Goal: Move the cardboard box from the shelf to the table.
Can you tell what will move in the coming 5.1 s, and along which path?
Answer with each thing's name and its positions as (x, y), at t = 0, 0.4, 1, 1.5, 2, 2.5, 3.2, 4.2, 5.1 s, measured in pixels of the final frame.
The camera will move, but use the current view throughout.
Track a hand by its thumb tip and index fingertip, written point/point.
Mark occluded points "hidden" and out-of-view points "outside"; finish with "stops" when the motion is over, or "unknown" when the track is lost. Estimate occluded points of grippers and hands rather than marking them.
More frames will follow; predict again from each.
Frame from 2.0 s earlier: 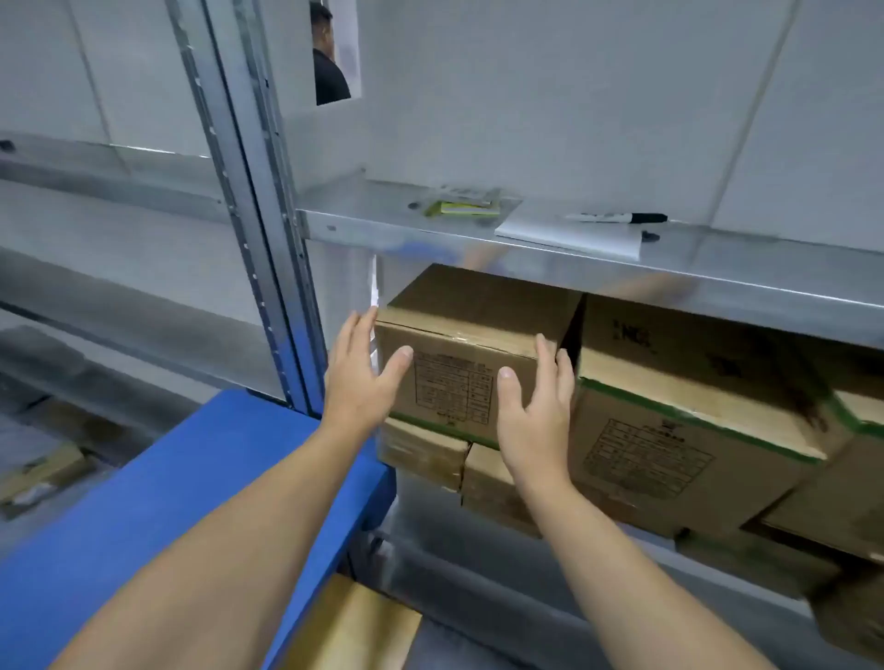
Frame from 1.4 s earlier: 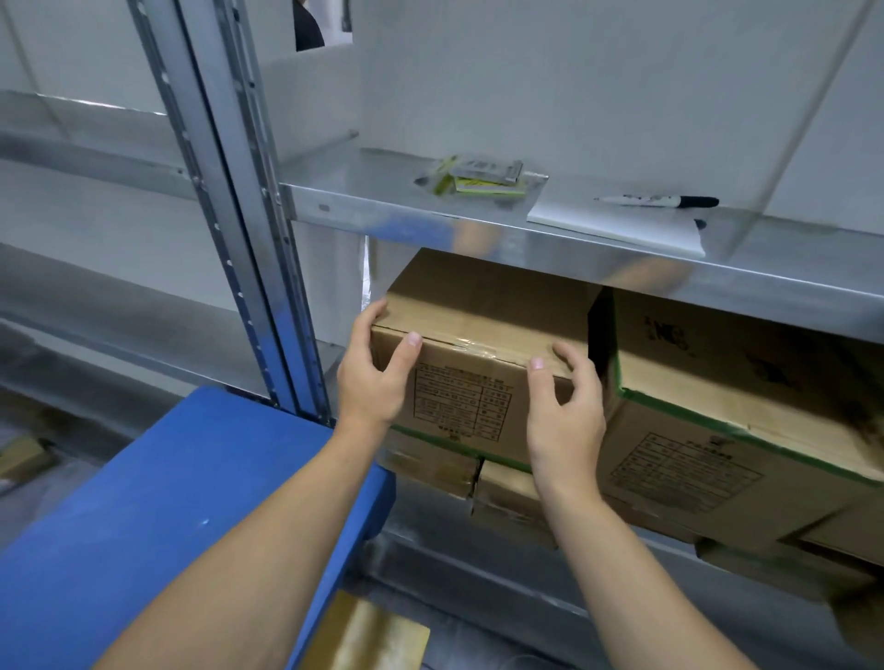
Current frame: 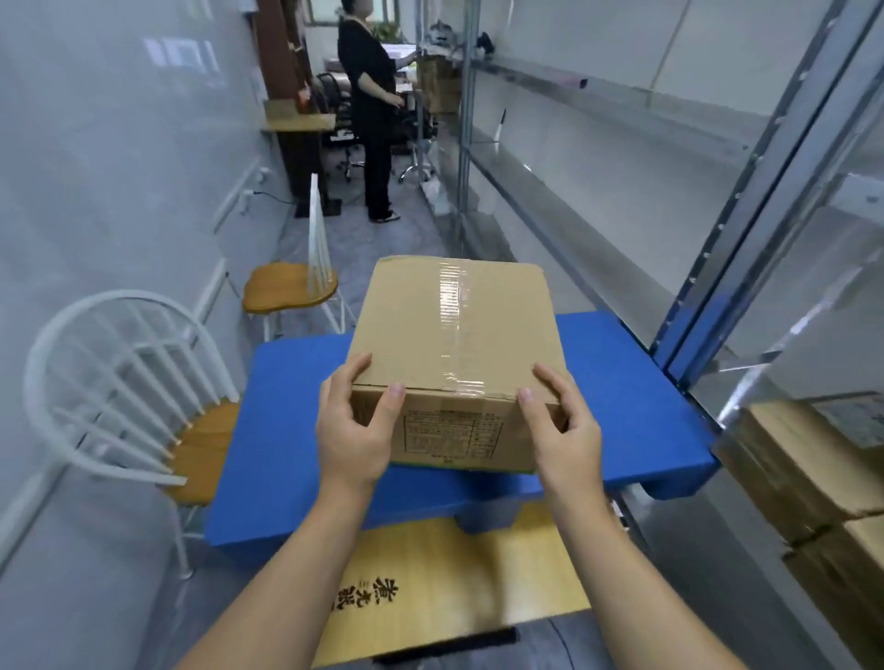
plain-topped taped cardboard box: (453, 356) (314, 320) (283, 312) (285, 311) (292, 316) (294, 318) stops
left hand: (396, 385)/(373, 352) (262, 344)/(246, 328) (237, 330)/(218, 318) (239, 332)/(220, 316) (231, 329)/(226, 319) (226, 328)/(225, 317) (276, 280)/(266, 253) outside outside
right hand: (522, 390)/(529, 365) (367, 339)/(377, 318) (329, 323)/(334, 306) (331, 321)/(335, 302) (333, 321)/(336, 304) (333, 320)/(338, 303) (393, 307)/(401, 285) unknown

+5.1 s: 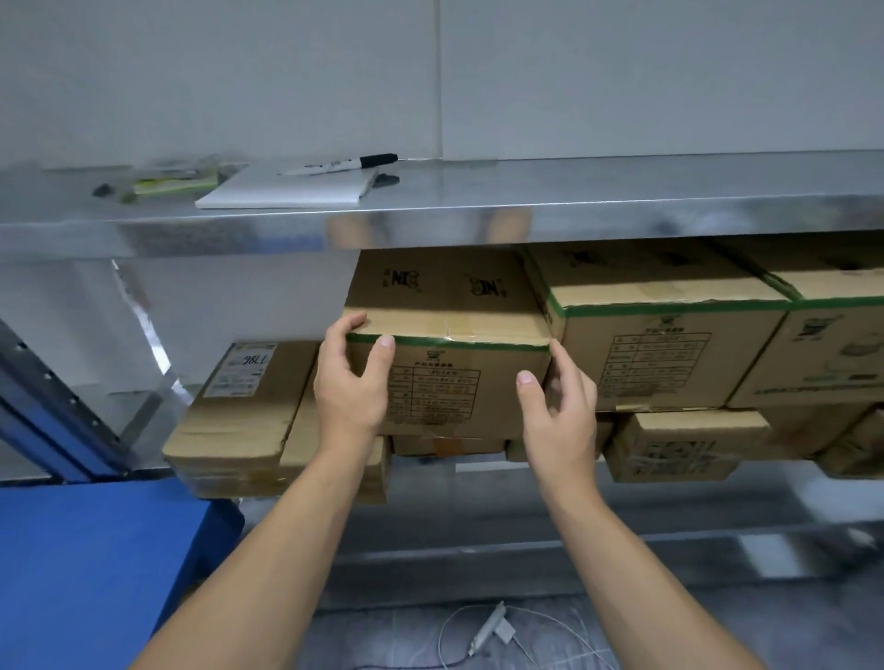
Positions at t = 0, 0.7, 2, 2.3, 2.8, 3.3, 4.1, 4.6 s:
green-edged cardboard box with two logos: (445, 343) (433, 372) outside outside outside outside outside outside
left hand: (385, 335)/(367, 311) (337, 369)/(320, 356) outside unknown
right hand: (529, 370)/(553, 338) (521, 375)/(546, 327) outside outside outside outside outside outside

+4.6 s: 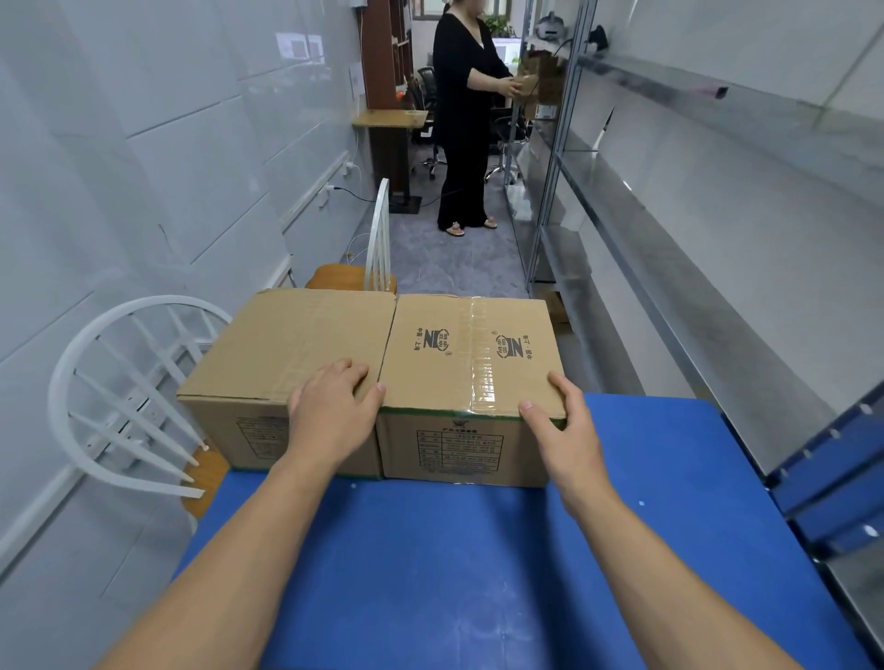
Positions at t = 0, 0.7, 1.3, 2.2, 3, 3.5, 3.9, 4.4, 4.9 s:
left hand: (377, 377)/(363, 359) (406, 380)/(392, 348) (591, 452)/(590, 403) unknown
right hand: (527, 400)/(550, 367) (542, 399)/(572, 365) (728, 523)/(771, 481) unknown

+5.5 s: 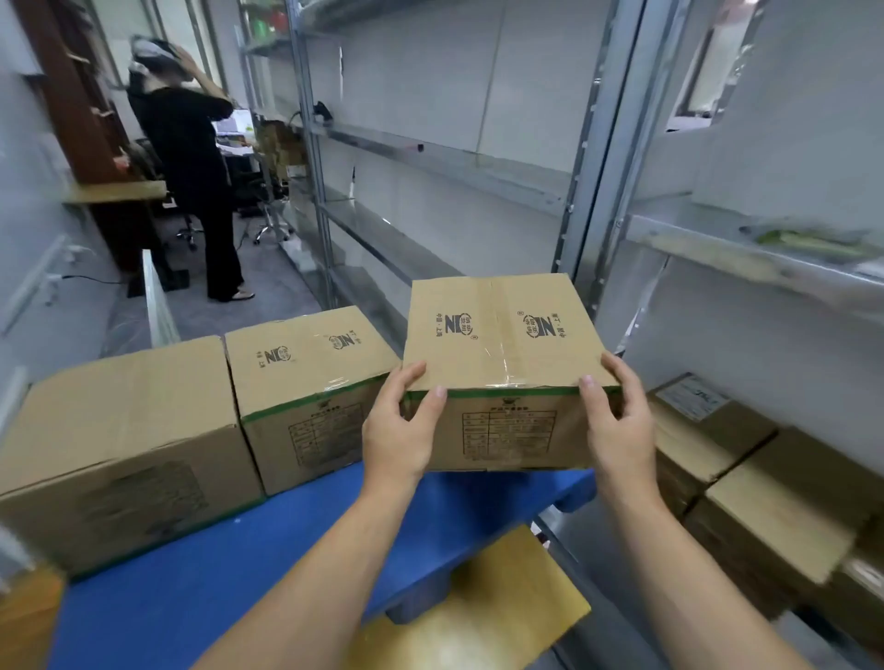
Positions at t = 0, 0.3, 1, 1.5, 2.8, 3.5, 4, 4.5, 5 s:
green-edged cardboard box with two logos: (506, 373) (498, 343) (478, 358) (466, 354) (451, 344) (445, 349) stops
left hand: (439, 386)/(427, 359) (447, 357)/(435, 338) (449, 376)/(440, 361) (392, 353)/(378, 335) (408, 353)/(382, 345) (458, 356)/(448, 336) (527, 439)/(524, 402) (790, 558)/(783, 499) outside
right hand: (588, 373)/(604, 350) (561, 340)/(569, 321) (529, 353)/(532, 336) (514, 347)/(521, 331) (498, 330)/(505, 317) (556, 357)/(564, 339) (620, 464)/(636, 435) outside unknown

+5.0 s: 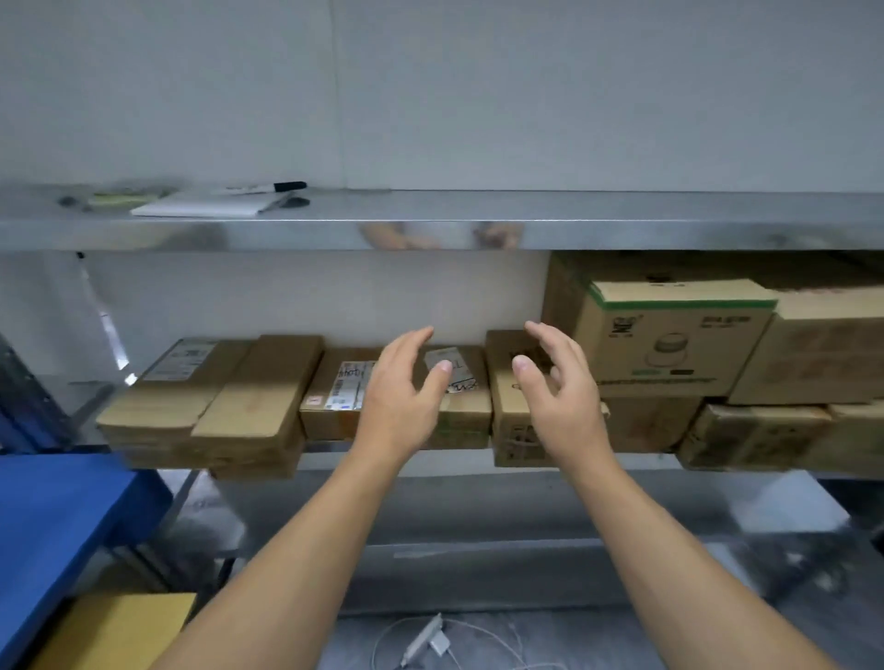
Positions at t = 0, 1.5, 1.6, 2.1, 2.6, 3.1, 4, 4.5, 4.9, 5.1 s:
green-striped cardboard box with jar drawing: (656, 325) (694, 303) (708, 304) (783, 353) (612, 487) hidden hidden hidden hidden hidden
left hand: (445, 361)/(432, 326) (618, 278)/(606, 265) (621, 281)/(612, 266) (658, 364)/(632, 337) (470, 554)/(420, 504) unknown
right hand: (521, 356)/(524, 321) (741, 296)/(741, 281) (752, 299)/(750, 280) (787, 344)/(784, 319) (587, 428)/(574, 383) outside unknown

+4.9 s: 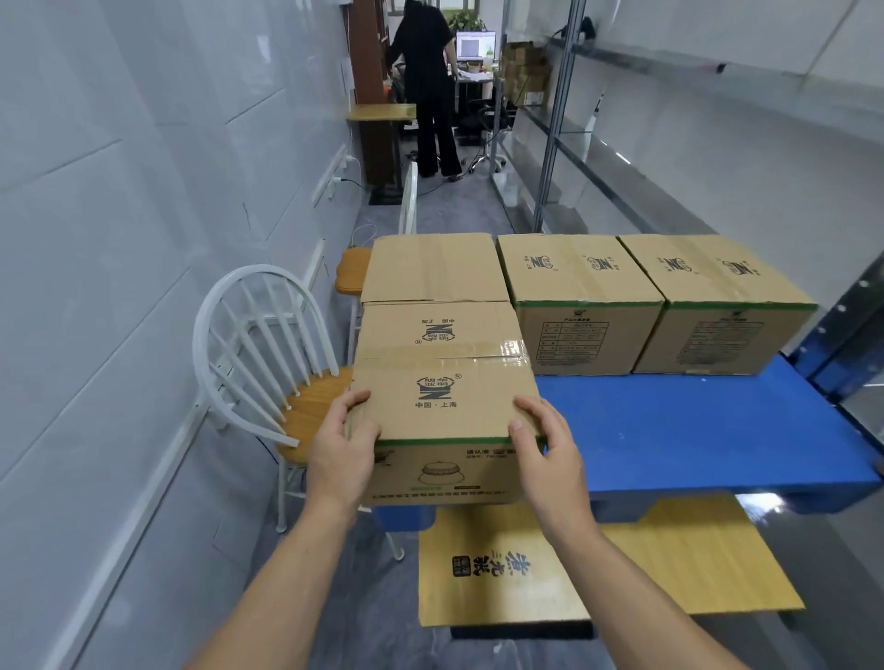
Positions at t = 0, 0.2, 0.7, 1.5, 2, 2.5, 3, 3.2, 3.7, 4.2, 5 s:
green-striped cardboard box with jar drawing: (442, 401) (437, 404) (427, 414) (440, 453) hidden hidden hidden hidden hidden hidden hidden
left hand: (372, 417)/(371, 388) (371, 418)/(370, 386) (379, 406)/(371, 363) (775, 613)/(787, 532) unknown
right hand: (516, 420)/(513, 398) (516, 417)/(511, 395) (529, 410)/(542, 378) outside unknown

